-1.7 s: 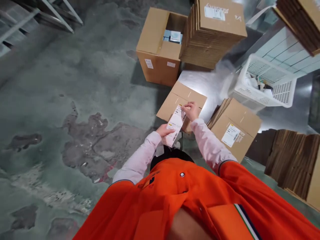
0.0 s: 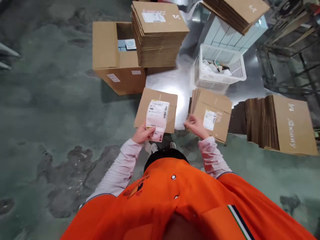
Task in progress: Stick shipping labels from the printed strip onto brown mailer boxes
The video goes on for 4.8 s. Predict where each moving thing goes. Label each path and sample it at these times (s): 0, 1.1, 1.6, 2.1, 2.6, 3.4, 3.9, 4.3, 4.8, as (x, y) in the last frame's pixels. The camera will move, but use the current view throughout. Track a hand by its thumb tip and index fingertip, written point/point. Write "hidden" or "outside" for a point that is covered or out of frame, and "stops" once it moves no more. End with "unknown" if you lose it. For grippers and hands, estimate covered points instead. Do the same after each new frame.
strip of printed shipping labels: (157, 120) hidden hidden (152, 114) (160, 126) (149, 133) (153, 131) (149, 126) (144, 118)
small flat brown mailer box: (156, 110) (156, 110) (159, 110) (212, 106) (212, 116) stops
right hand: (189, 120)/(193, 116) (149, 114)/(152, 103) (170, 124)/(172, 120) (222, 119)/(226, 116) (159, 130)/(158, 129) (150, 130)/(152, 128) (154, 115)/(156, 115) (150, 122)/(151, 111) (171, 123)/(174, 120)

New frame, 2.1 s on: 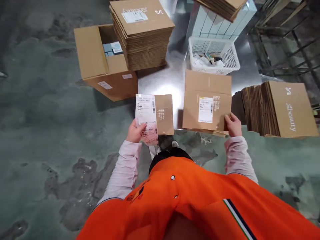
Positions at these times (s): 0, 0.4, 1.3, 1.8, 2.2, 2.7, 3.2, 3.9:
strip of printed shipping labels: (147, 119) (156, 131) (148, 138) (151, 135) (147, 130) (140, 124) (143, 118) (153, 136)
small flat brown mailer box: (207, 101) (209, 111) (209, 111) (209, 111) (209, 111) (209, 111) hidden hidden
small flat brown mailer box: (160, 114) (160, 114) (160, 114) (160, 114) (160, 114) (156, 114) (171, 113) (204, 111)
left hand: (147, 122)/(145, 117) (157, 134)/(155, 129) (147, 134)/(147, 136) (155, 141)/(154, 137) unknown
right hand: (219, 114)/(223, 111) (156, 136)/(155, 134) (147, 135)/(149, 132) (150, 119)/(153, 119) (147, 126)/(147, 115) (169, 125)/(171, 121) unknown

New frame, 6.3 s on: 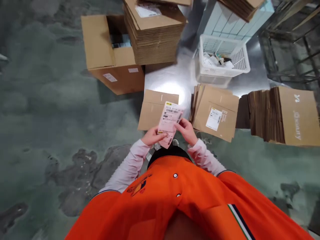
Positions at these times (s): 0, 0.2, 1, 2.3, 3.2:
strip of printed shipping labels: (170, 123) (157, 127) (149, 145) (172, 120) (152, 132)
left hand: (167, 131)/(166, 124) (159, 125)/(159, 124) (146, 145)/(148, 146) (167, 126)/(166, 122) (152, 127)/(151, 130)
right hand: (175, 126)/(175, 123) (160, 130)/(162, 128) (153, 113)/(156, 104) (185, 126)/(185, 118) (152, 124)/(155, 124)

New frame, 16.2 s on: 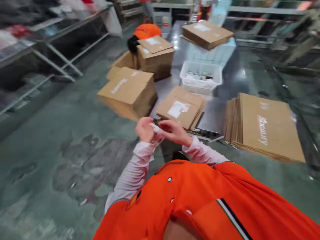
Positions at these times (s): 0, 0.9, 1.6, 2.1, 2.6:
strip of printed shipping labels: (157, 132) (109, 105) (90, 96) (100, 96) (110, 96)
large flat Sbeauty mailer box: (126, 85) (126, 85) (126, 85) (116, 66) (103, 32)
left hand: (146, 116)/(151, 120) (112, 105)/(115, 106) (87, 96)/(95, 103) unknown
right hand: (157, 137)/(156, 126) (109, 95)/(114, 96) (105, 102)/(107, 93) (128, 89)/(137, 83) (112, 100)/(126, 94)

